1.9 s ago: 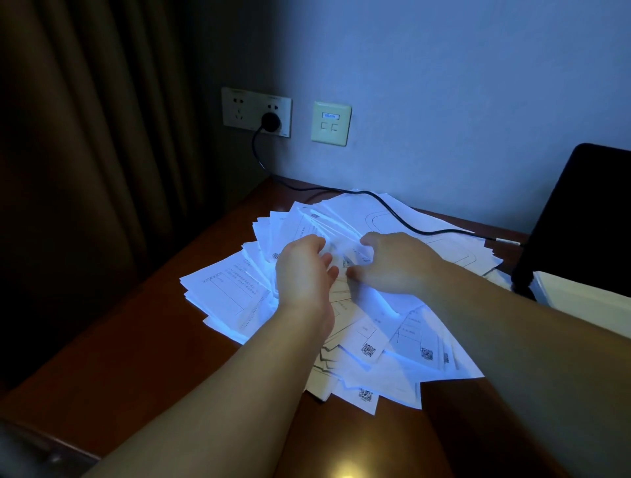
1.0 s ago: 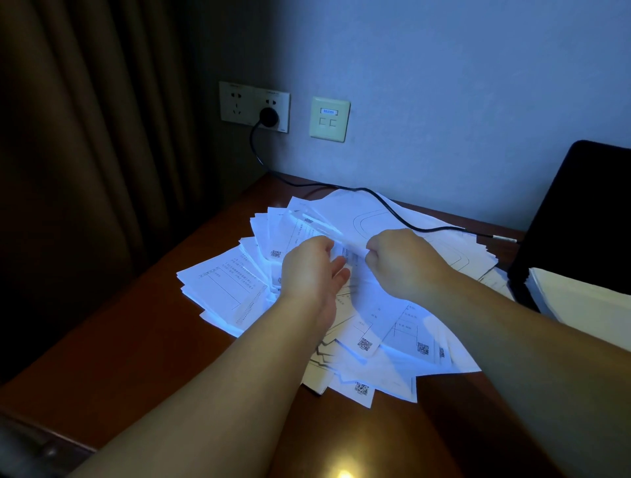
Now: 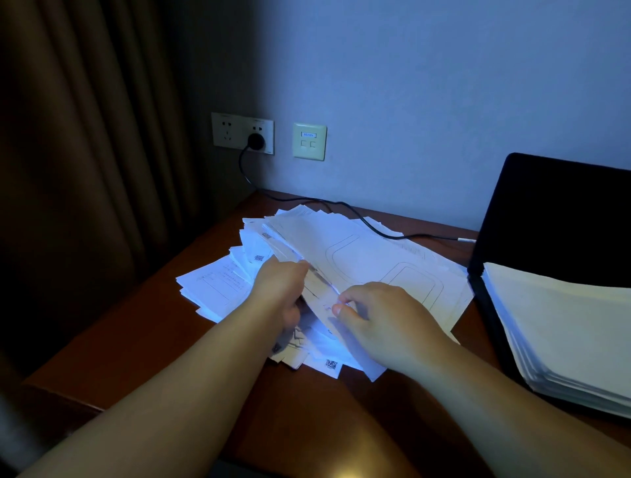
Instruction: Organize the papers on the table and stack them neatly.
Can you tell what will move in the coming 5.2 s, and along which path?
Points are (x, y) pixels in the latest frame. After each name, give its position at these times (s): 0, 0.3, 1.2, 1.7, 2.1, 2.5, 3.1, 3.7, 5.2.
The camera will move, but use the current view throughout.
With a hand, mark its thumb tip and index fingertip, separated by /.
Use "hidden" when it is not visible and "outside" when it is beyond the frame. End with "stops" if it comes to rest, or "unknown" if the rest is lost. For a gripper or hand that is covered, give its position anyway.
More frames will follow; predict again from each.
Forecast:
sheaf of white papers: (370, 271) (360, 279) (358, 293) (376, 322) (378, 320) (393, 314) (393, 321) (381, 322) (386, 317)
left hand: (304, 268)/(311, 264) (290, 285)/(294, 267) (309, 264)/(303, 251) (326, 232)/(328, 248) (308, 213)/(317, 224) (313, 245)/(314, 235) (303, 233)/(308, 228) (314, 264)/(313, 226) (318, 241)/(322, 236)
right hand: (336, 302)/(336, 302) (343, 304)/(344, 297) (376, 327)/(343, 338) (413, 269)/(454, 230) (441, 284)/(436, 270) (464, 288)/(458, 273) (468, 298)/(465, 284) (448, 298)/(447, 275) (450, 307)/(447, 283)

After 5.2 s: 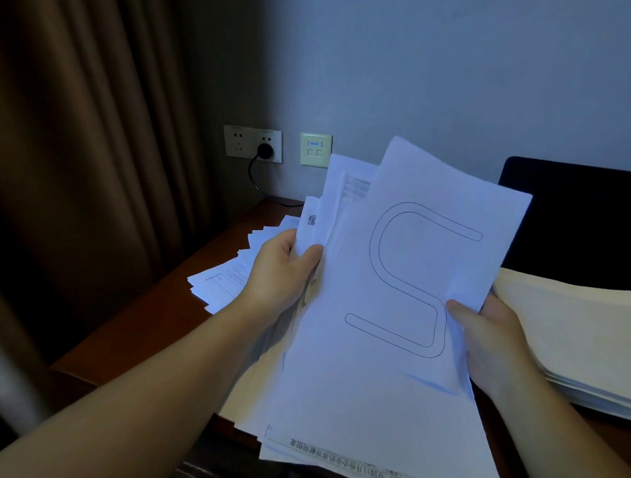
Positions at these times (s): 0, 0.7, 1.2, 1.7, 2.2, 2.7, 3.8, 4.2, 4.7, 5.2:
sheaf of white papers: (385, 315) (386, 311) (397, 312) (376, 316) (394, 310) (388, 307) (392, 308) (376, 311) (388, 305) (387, 302)
left hand: (319, 241)/(322, 237) (320, 250)/(308, 229) (309, 244)/(315, 232) (316, 246)/(304, 224) (294, 229)/(293, 220) (311, 239)/(310, 224) (334, 281)/(341, 263) (309, 284)/(312, 259) (309, 266)/(309, 252) (305, 266)/(301, 246)
right hand: (449, 307)/(445, 284) (447, 306)/(447, 278) (466, 308)/(472, 291) (444, 312)/(440, 282) (465, 308)/(472, 287) (448, 311)/(445, 283) (459, 298)/(461, 278) (452, 312)/(450, 285) (469, 307)/(469, 303) (464, 312)/(466, 289)

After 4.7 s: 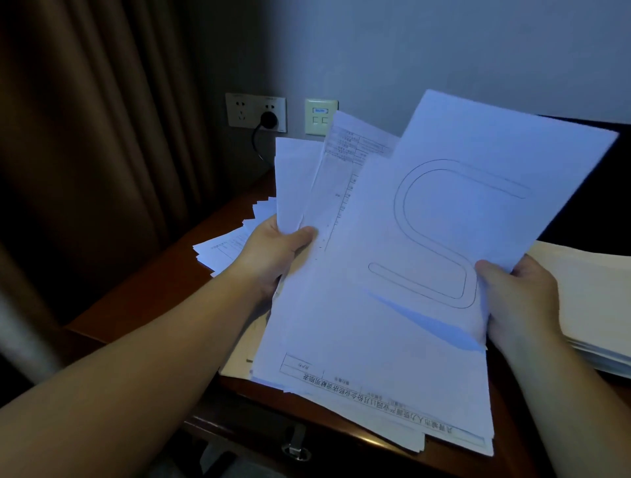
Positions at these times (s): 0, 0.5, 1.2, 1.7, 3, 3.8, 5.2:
sheaf of white papers: (394, 271) (393, 268) (378, 272) (387, 255) (386, 260) (392, 257) (387, 248)
left hand: (313, 232)/(313, 218) (309, 233)/(305, 212) (304, 216)/(291, 200) (299, 218)/(286, 201) (305, 216)/(294, 198) (287, 199)/(284, 191) (256, 197)/(272, 200)
right hand: (477, 273)/(478, 268) (472, 278)/(475, 254) (457, 280)/(454, 253) (495, 276)/(511, 258) (473, 262)/(479, 242) (480, 264)/(490, 248) (444, 154)/(422, 165)

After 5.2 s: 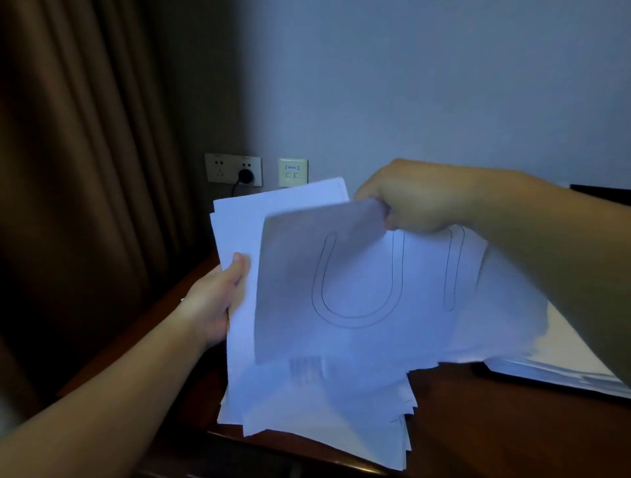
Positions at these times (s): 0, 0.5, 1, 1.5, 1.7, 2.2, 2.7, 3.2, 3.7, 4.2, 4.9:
sheaf of white papers: (360, 291) (345, 346) (344, 358) (333, 369) (333, 370) (332, 366) (361, 232) (370, 232) (399, 249) (366, 307) (386, 296)
left hand: (243, 252)/(256, 253) (272, 257)/(291, 265) (280, 275)/(299, 277) (297, 296)/(279, 267) (299, 282)/(302, 316) (318, 314)/(316, 302) (295, 221)/(299, 201) (311, 262)/(302, 234) (282, 292)/(264, 274) (275, 309)/(284, 308) (276, 275)/(276, 282)

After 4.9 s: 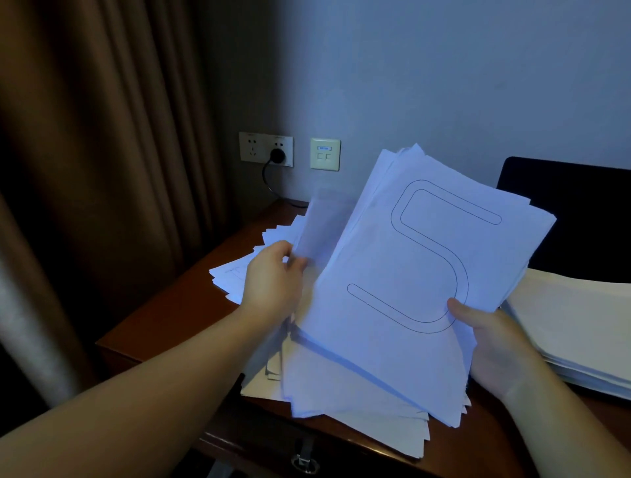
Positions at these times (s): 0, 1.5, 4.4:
sheaf of white papers: (414, 281) (412, 296) (387, 310)
left hand: (301, 251)/(300, 259) (295, 240)/(297, 244) (318, 295)/(306, 315)
right hand: (445, 302)/(437, 289) (458, 303)/(463, 288) (469, 280)/(447, 282)

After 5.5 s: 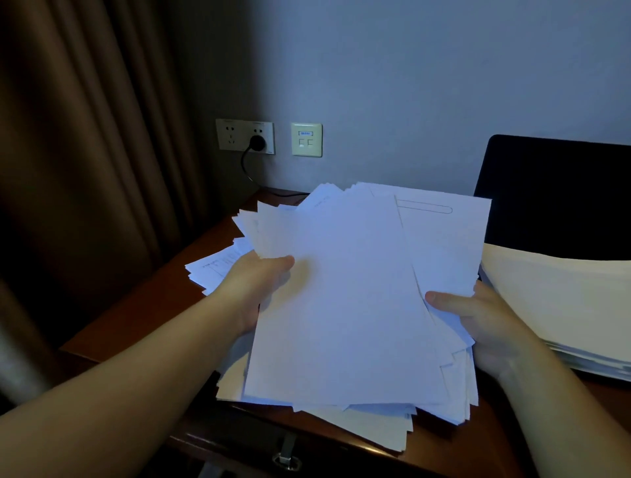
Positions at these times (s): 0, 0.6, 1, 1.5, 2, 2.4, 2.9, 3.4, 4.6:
sheaf of white papers: (360, 301) (343, 316) (352, 328) (361, 320) (370, 315) (377, 324) (373, 256) (391, 208) (384, 217)
left hand: (296, 252)/(286, 250) (293, 285)/(299, 261) (301, 255)/(292, 248) (293, 240)/(284, 233) (268, 225)/(277, 220) (313, 235)/(300, 239) (317, 227)/(300, 206) (329, 206)/(290, 158) (344, 102)/(335, 47)
right hand: (424, 295)/(417, 268) (440, 274)/(427, 273) (407, 302)/(407, 275) (421, 303)/(415, 274) (433, 300)/(425, 267) (428, 305)/(421, 271) (437, 248)/(438, 207) (432, 235)/(434, 202) (475, 129)/(483, 89)

